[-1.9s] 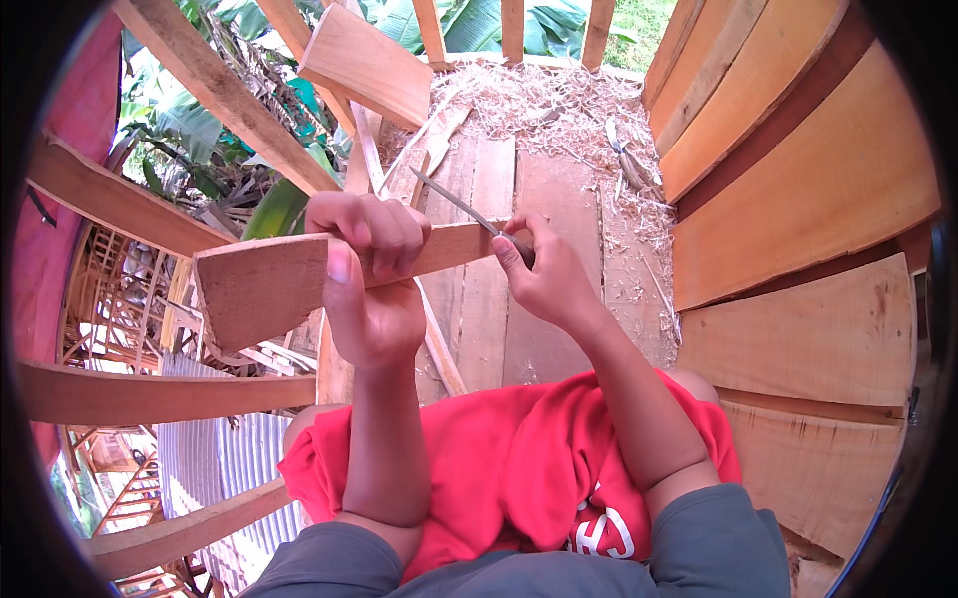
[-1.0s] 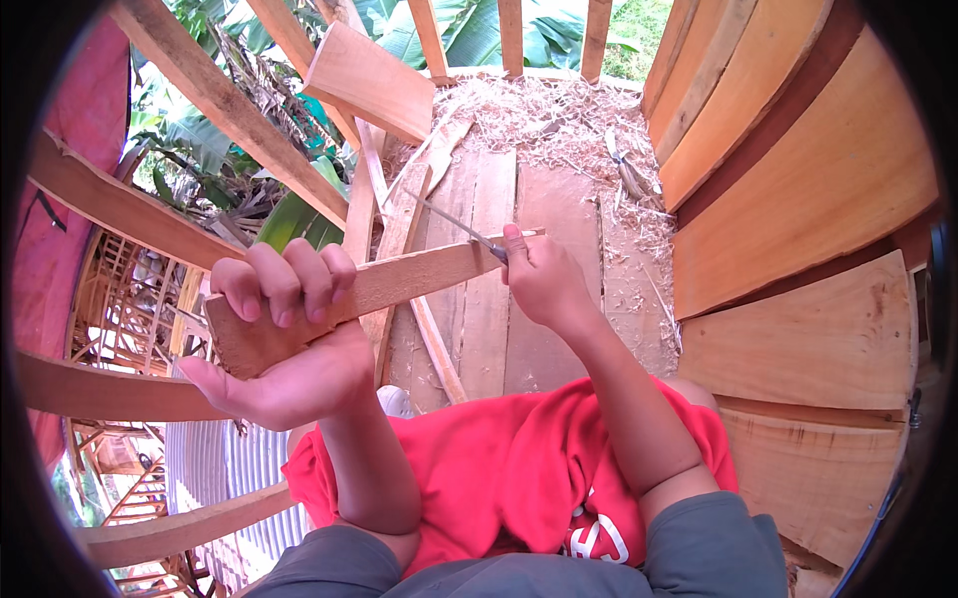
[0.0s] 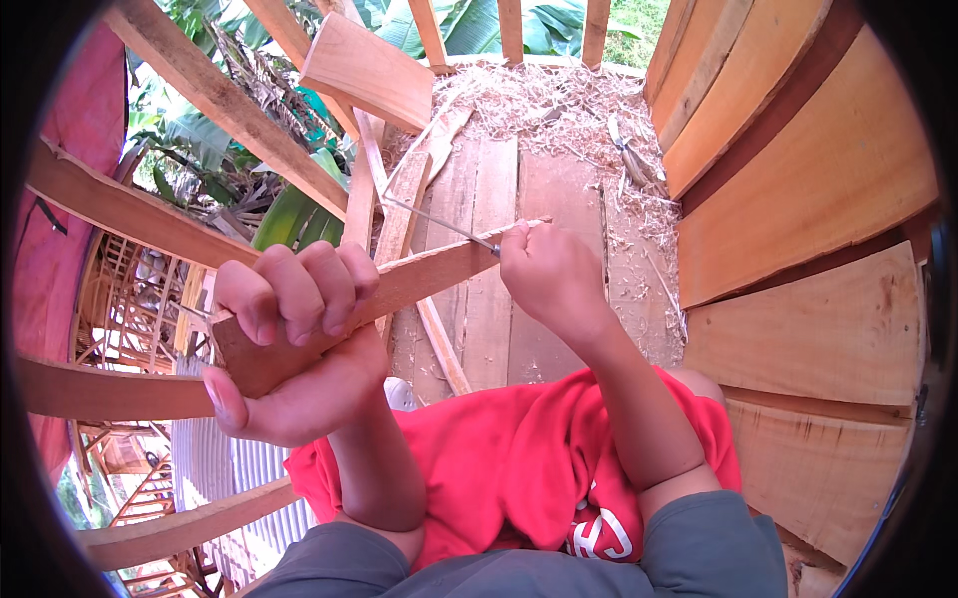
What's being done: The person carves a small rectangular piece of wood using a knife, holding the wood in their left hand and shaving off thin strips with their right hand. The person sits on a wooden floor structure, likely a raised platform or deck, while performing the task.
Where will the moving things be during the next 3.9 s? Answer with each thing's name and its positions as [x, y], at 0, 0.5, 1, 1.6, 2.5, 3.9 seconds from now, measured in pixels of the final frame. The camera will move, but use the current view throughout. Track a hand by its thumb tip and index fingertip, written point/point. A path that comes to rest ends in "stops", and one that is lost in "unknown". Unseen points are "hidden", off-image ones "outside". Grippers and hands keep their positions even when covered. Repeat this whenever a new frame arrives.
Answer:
carving knife: [461, 233] [459, 236] [485, 226] [460, 233] [462, 227] [478, 219]

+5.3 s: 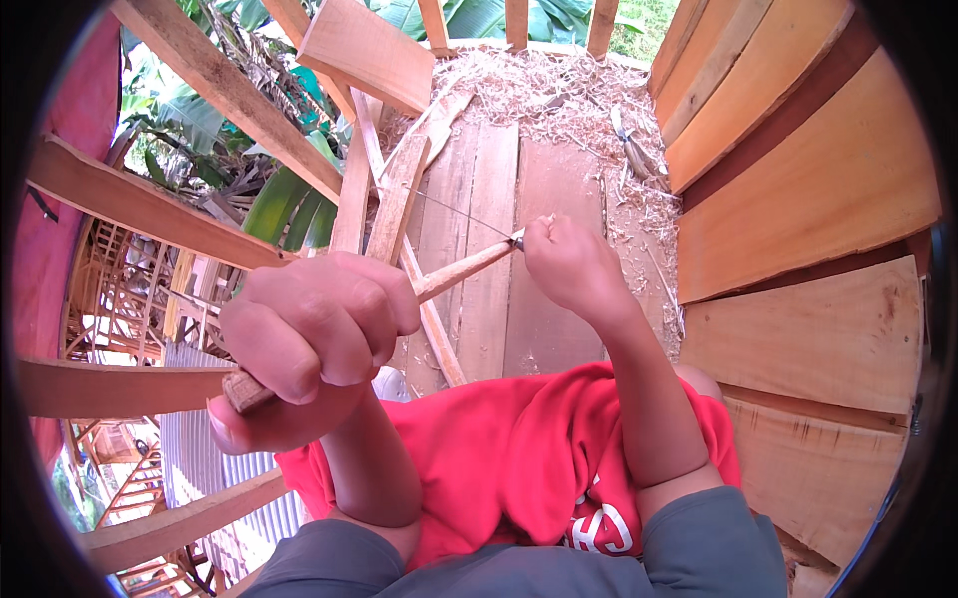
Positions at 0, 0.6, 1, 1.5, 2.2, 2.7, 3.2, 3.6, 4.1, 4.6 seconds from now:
small flat wooden slat: [419, 290] [408, 280] [391, 280] [374, 273] [361, 250] [350, 248] [360, 243] [369, 250] [390, 310] [421, 330]
carving knife: [485, 226] [520, 215] [508, 218] [494, 215] [499, 199] [479, 200] [446, 210] [468, 201] [440, 232] [434, 245]
left hand: [226, 441]/[298, 392] [194, 392]/[261, 357] [196, 388]/[257, 353] [182, 366]/[240, 331] [174, 319]/[226, 272] [166, 309]/[219, 268] [163, 302]/[217, 262] [172, 314]/[227, 267] [148, 305]/[231, 351] [173, 335]/[245, 371]
right hand: [558, 222]/[560, 243] [556, 210]/[559, 235] [552, 215]/[553, 237] [543, 211]/[551, 235] [537, 208]/[536, 231] [506, 223]/[519, 247] [476, 231]/[498, 256] [490, 222]/[508, 251] [485, 249]/[507, 282] [471, 262]/[495, 292]

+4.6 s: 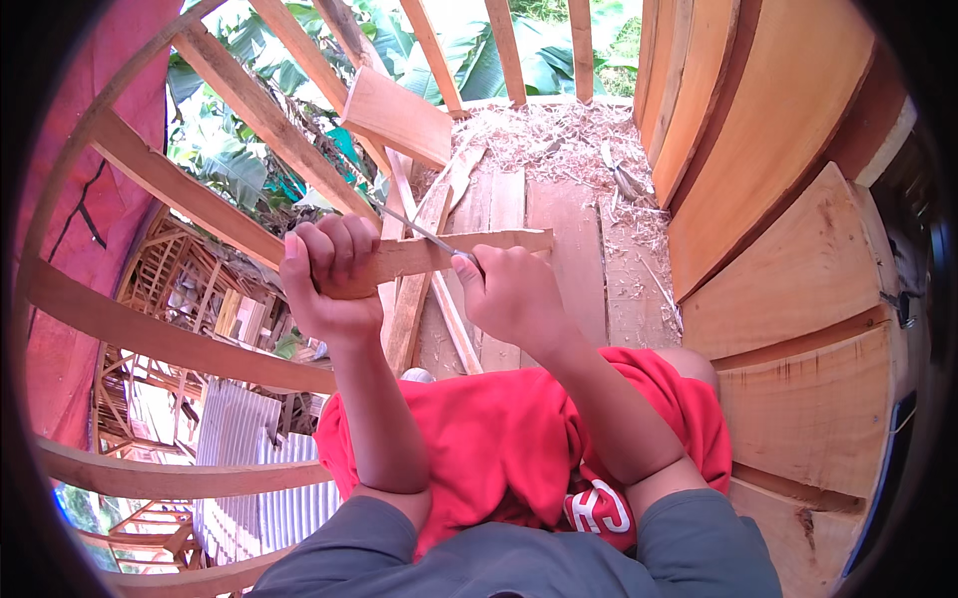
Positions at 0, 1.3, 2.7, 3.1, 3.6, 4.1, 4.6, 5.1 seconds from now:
small flat wooden slat: [419, 256] [513, 254] [481, 233] [481, 229] [468, 231] [473, 228] [477, 228] [463, 227]
carving knife: [442, 245] [519, 234] [516, 215] [524, 211] [510, 219] [516, 214] [523, 216] [505, 214]
left hand: [295, 242]/[322, 280] [470, 255]/[477, 298] [439, 242]/[449, 291] [429, 239]/[444, 290] [416, 240]/[433, 290] [413, 238]/[430, 287] [430, 237]/[440, 284] [399, 226]/[419, 274]
right hand: [466, 254]/[487, 278] [551, 224]/[553, 258] [553, 217]/[561, 251] [560, 218]/[568, 247] [542, 217]/[548, 249] [545, 211]/[553, 242] [554, 213]/[561, 241] [541, 213]/[545, 242]

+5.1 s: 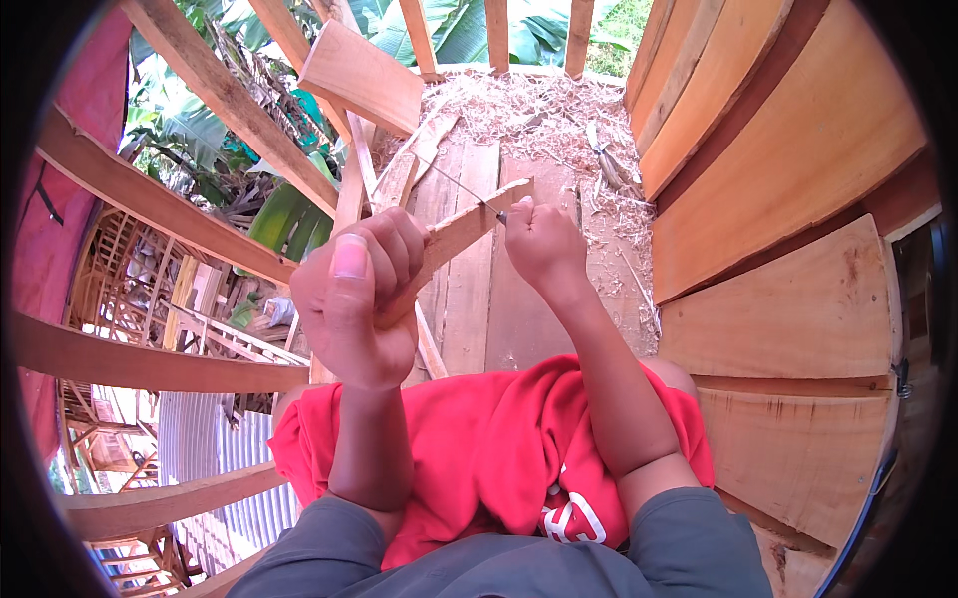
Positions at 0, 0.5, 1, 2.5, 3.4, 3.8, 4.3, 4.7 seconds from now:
small flat wooden slat: [437, 247] [421, 255] [413, 267] [345, 255] [360, 277] [354, 266] [363, 264] [370, 262]
carving knife: [479, 200] [481, 202] [488, 203] [471, 202] [474, 222] [464, 218] stops
left hand: [346, 249]/[376, 306] [310, 268]/[340, 325] [292, 288]/[327, 345] [218, 261]/[310, 236] [309, 242]/[366, 275] [276, 224]/[331, 258] stops
right hand: [522, 203]/[523, 235] [523, 204]/[527, 234] [530, 207]/[531, 231] [488, 217]/[503, 224] [519, 221]/[526, 248] [506, 219]/[511, 248] stops

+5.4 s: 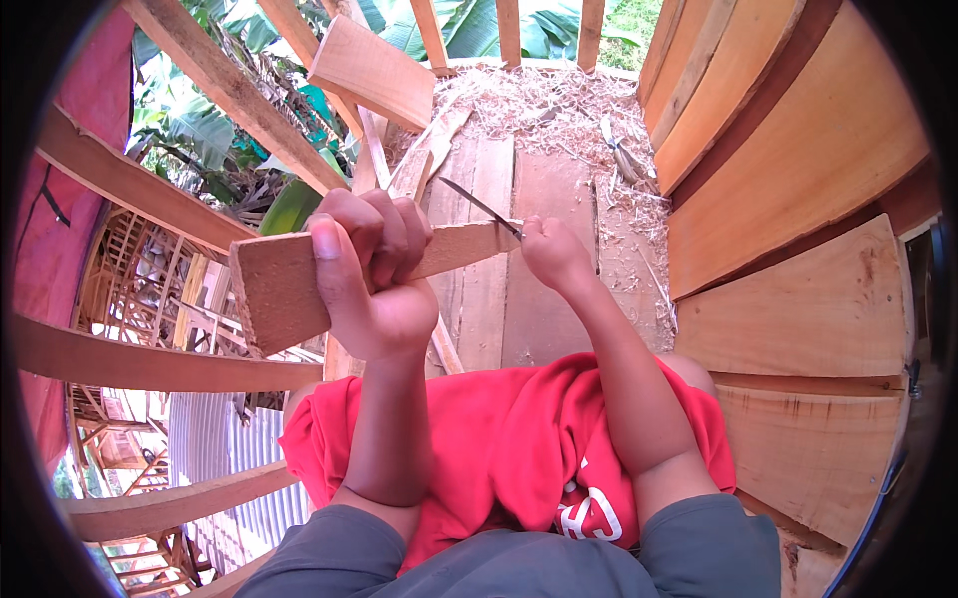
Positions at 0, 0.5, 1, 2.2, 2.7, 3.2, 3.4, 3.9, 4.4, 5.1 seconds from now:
small flat wooden slat: [389, 263] [374, 252] [370, 245] [354, 243] [362, 244] [361, 249] [350, 256] [350, 253] [353, 247] [348, 256]
carving knife: [494, 215] [546, 193] [518, 219] [455, 219] [464, 205] [470, 211] [463, 189] [483, 198] [487, 206] [475, 187]
left hand: [308, 224]/[359, 261] [279, 225]/[324, 255] [259, 222]/[306, 254] [253, 208]/[287, 241] [274, 207]/[307, 244] [277, 210]/[311, 244] [270, 225]/[302, 255] [269, 219]/[303, 247] [282, 209]/[316, 242] [285, 221]/[316, 250]
right hand: [528, 213]/[526, 241] [554, 205]/[553, 235] [530, 230]/[534, 251] [478, 228]/[491, 252] [480, 218]/[490, 241] [488, 222]/[500, 242] [480, 216]/[487, 241] [501, 213]/[513, 239] [509, 227]/[518, 254] [491, 222]/[507, 251]

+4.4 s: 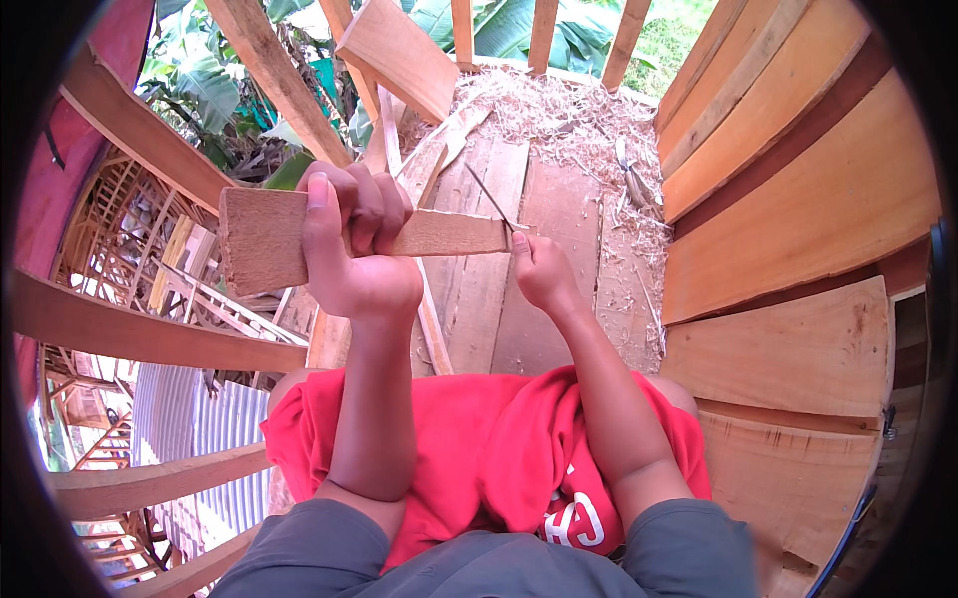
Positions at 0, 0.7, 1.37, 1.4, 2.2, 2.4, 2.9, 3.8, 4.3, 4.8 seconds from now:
carving knife: [498, 209] [493, 189] [484, 210] [481, 208] [486, 208] [480, 212] [490, 206] [491, 212] [489, 210] [499, 193]

